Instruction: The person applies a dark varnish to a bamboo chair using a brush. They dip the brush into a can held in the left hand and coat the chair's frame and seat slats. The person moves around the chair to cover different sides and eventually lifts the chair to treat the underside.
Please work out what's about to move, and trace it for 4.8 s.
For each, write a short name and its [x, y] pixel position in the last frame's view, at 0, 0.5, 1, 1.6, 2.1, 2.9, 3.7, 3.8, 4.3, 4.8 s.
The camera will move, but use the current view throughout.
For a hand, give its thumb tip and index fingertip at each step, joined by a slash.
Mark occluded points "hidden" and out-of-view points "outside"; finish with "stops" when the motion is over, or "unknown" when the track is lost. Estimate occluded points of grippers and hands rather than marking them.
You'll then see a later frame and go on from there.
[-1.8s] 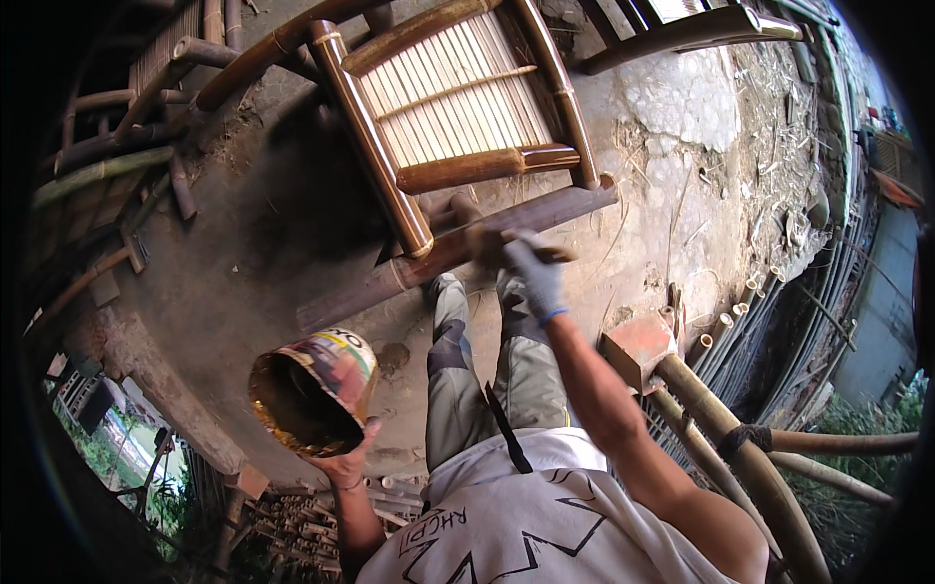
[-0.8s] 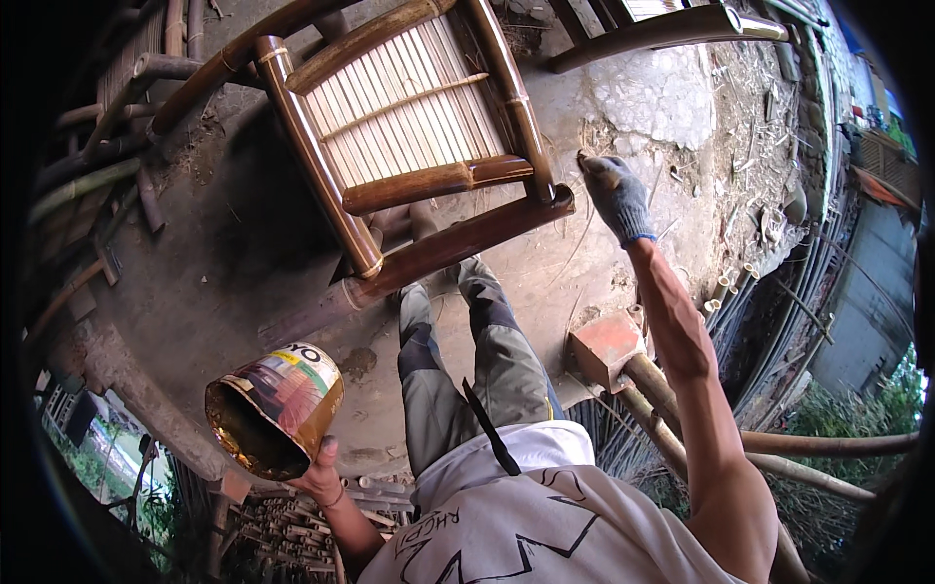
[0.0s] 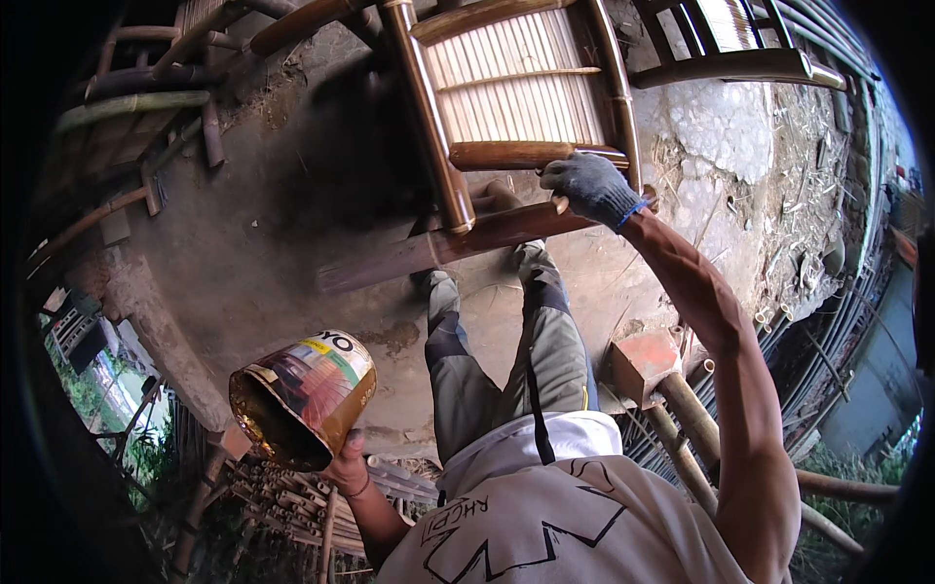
open varnish can: [302, 399] [296, 400] [279, 417] [264, 424] [266, 414] [248, 381] [311, 363] [341, 357] [391, 384] [241, 397]
wooden-handled paintbrush: [561, 197] [627, 168] [460, 255] [404, 217] [400, 223] [396, 289] [677, 237] [608, 242] [598, 249] [412, 292]
left hand: [352, 430]/[294, 411] [338, 424]/[285, 410] [318, 450]/[286, 429] [292, 452]/[268, 430] [305, 446]/[269, 422] [275, 420]/[238, 385] [352, 428]/[265, 355] [386, 432]/[287, 346] [428, 469]/[319, 390] [271, 459]/[197, 386]
right hand: [551, 191]/[545, 189] [625, 175]/[623, 177] [463, 266]/[450, 252] [389, 205]/[400, 209] [390, 216]/[399, 214] [402, 306]/[395, 298] [659, 229]/[668, 226] [602, 249]/[606, 242] [604, 257]/[602, 249] [426, 303]/[418, 287]

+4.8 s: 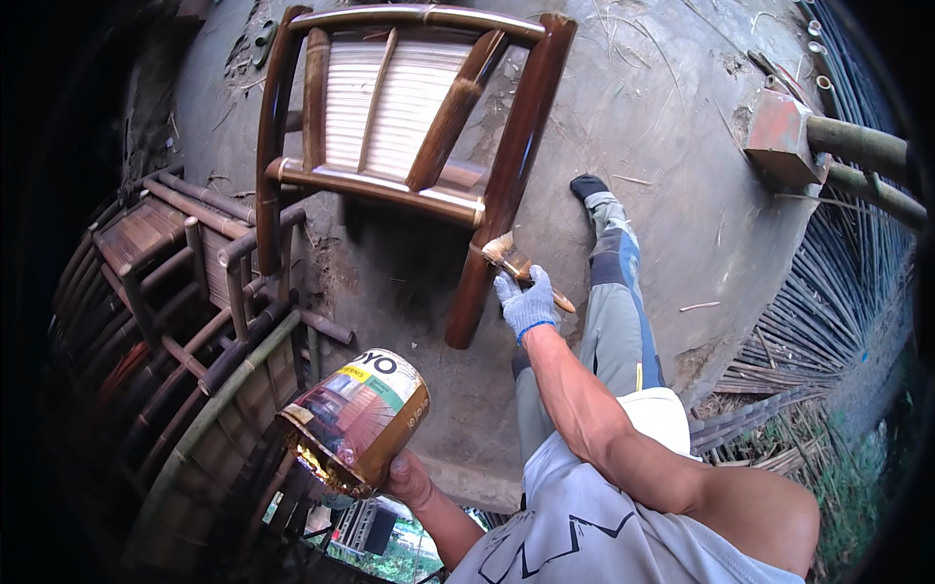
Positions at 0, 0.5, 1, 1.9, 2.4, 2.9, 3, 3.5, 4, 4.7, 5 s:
open varnish can: [355, 420] [359, 478] [357, 470] [305, 491] [279, 476] [258, 424] [236, 418] [236, 419] [224, 398] [205, 361] [195, 350]
wooden-handled paintbrush: [522, 270] [479, 372] [300, 465] [294, 529] [266, 516] [252, 320] [244, 251] [261, 282] [271, 199] outside [276, 102]
left hand: [396, 460]/[327, 431] [390, 502]/[352, 474] [417, 492]/[329, 456] [348, 509]/[268, 472] [315, 491]/[248, 460] [274, 444]/[252, 402] [254, 440]/[235, 400] [248, 431]/[237, 430] [234, 411]/[225, 409] [205, 381]/[208, 374] [204, 374]/[193, 365]
right hand: [538, 268]/[524, 263] [471, 365]/[474, 363] [317, 478]/[283, 447] [301, 521]/[278, 517] [270, 510]/[256, 504] [243, 315]/[244, 294] [235, 245]/[239, 231] [259, 285]/[264, 280] [265, 197]/[275, 188] [284, 3]/outside [276, 102]/[269, 93]

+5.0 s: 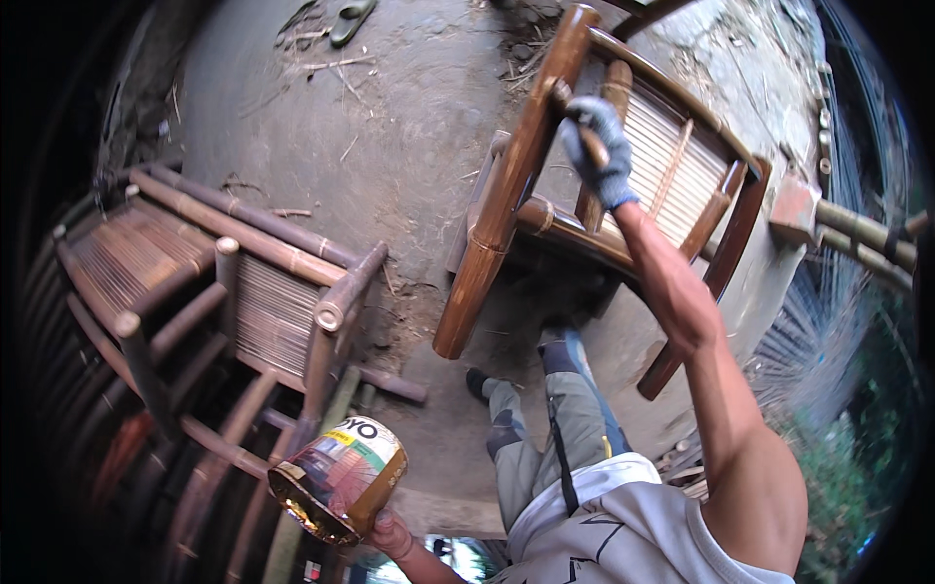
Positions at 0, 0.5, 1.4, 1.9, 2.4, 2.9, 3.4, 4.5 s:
open varnish can: [337, 479] [353, 476] [379, 411] [384, 418] [386, 420] [380, 425] hidden [383, 411]
wooden-handled paintbrush: [580, 126] [499, 316] [512, 243] [475, 377] [510, 254] [484, 217] [482, 240] [499, 234]
left hand: [383, 515]/[340, 503] [386, 515]/[323, 478] [396, 440]/[355, 415] [399, 443]/[362, 421] [400, 447]/[363, 424] [395, 453]/[359, 431] unknown
right hand: [568, 123]/[575, 108] [492, 320]/[500, 313] [524, 241]/[520, 229] [476, 387]/[470, 371] [521, 257]/[521, 242] [498, 208]/[497, 203] [481, 239]/[478, 232] [507, 228]/[505, 227]

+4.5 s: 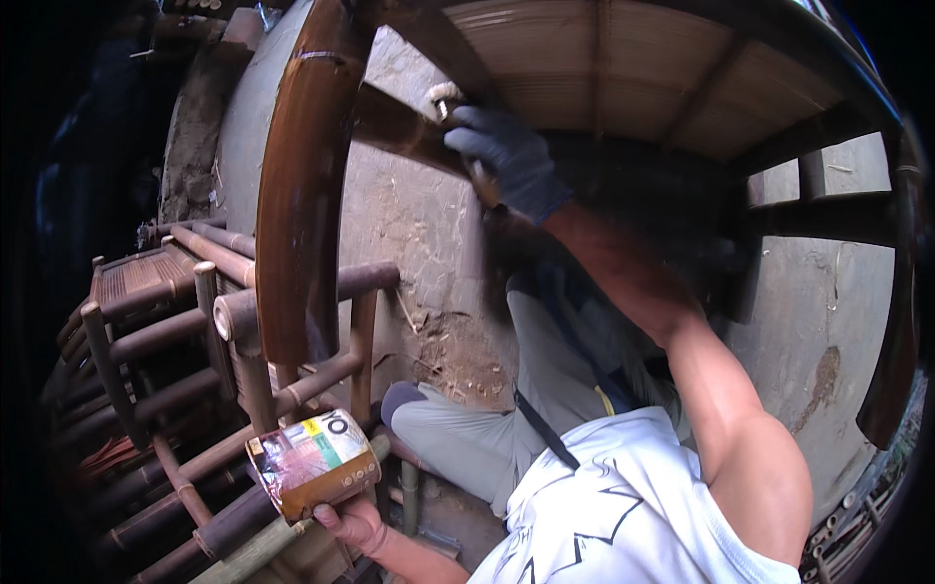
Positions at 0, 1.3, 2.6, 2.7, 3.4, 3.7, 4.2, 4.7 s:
open varnish can: [313, 464] hidden [326, 444] [331, 434] [350, 434] [388, 398] [497, 373] [526, 378]
wooden-handled paintbrush: [465, 143] [466, 276] hidden hidden hidden hidden [526, 427] [540, 390]
right hand: [476, 132]/[465, 127] [465, 278]/[456, 265] [597, 232]/[601, 234] [661, 236]/[655, 236] [607, 250]/[604, 231] [710, 267]/[714, 253] [536, 451]/[526, 415] [526, 392]/[504, 369]

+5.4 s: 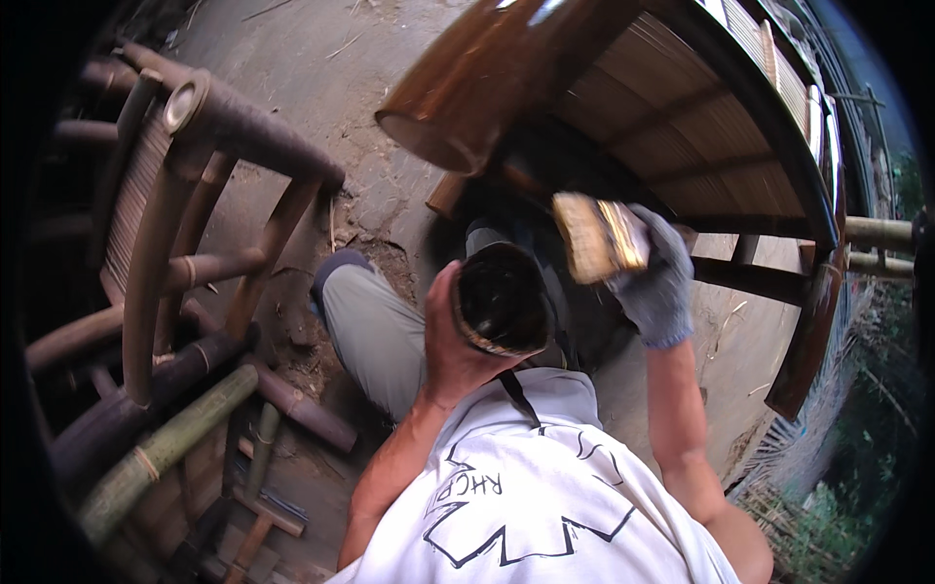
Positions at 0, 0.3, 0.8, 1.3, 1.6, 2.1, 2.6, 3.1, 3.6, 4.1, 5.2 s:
open varnish can: [501, 301] [426, 306] [357, 320] [355, 316] [350, 313] [341, 330] [355, 331] [356, 332] [362, 335] [380, 320] [395, 328]
wooden-handled paintbrush: [611, 238] [544, 179] hidden hidden hidden hidden [645, 331] [626, 211] hidden hidden [618, 101]
left hand: [515, 342]/[450, 266] [463, 347]/[417, 285] [407, 368]/[335, 319] [395, 366]/[329, 316] [391, 363]/[325, 312] [380, 381]/[320, 336] [394, 380]/[335, 329] [400, 385]/[337, 336] [406, 386]/[338, 334] [418, 375]/[346, 307] [436, 390]/[353, 319]
right hand: [649, 230]/[630, 206] [549, 176]/[553, 167] [570, 245]/[572, 233] [642, 236]/[644, 236] [655, 249]/[661, 241] [665, 255]/[670, 253] [641, 339]/[641, 329] [618, 204]/[618, 196] [567, 183]/[572, 171] [659, 257]/[663, 238] [607, 94]/[606, 76]

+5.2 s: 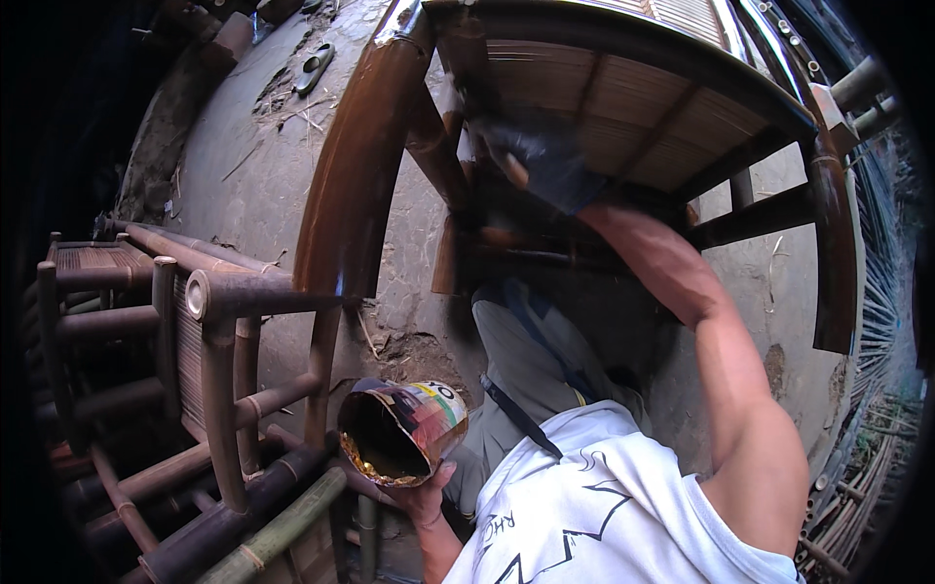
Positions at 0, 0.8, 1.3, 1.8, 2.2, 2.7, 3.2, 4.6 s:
open varnish can: [402, 431] [389, 434] [390, 426] [402, 420] [428, 408] [511, 368] [533, 361] [508, 294]
wooden-handled paintbrush: [498, 149] [496, 99] [725, 128] [798, 151] [737, 234] [584, 393] [572, 368] [825, 220]
left hand: [446, 470]/[371, 432] [436, 469]/[366, 426] [436, 465]/[365, 415] [443, 470]/[380, 403] [479, 468]/[421, 387] [549, 406]/[464, 338] [564, 405]/[486, 330] [537, 344]/[461, 262]
right hand: [486, 149]/[474, 134] [501, 103]/[499, 90] [704, 120]/[708, 115] [788, 139]/[795, 138] [727, 211]/[737, 206] [579, 409]/[588, 376] [543, 376]/[546, 349] [833, 233]/[818, 217]

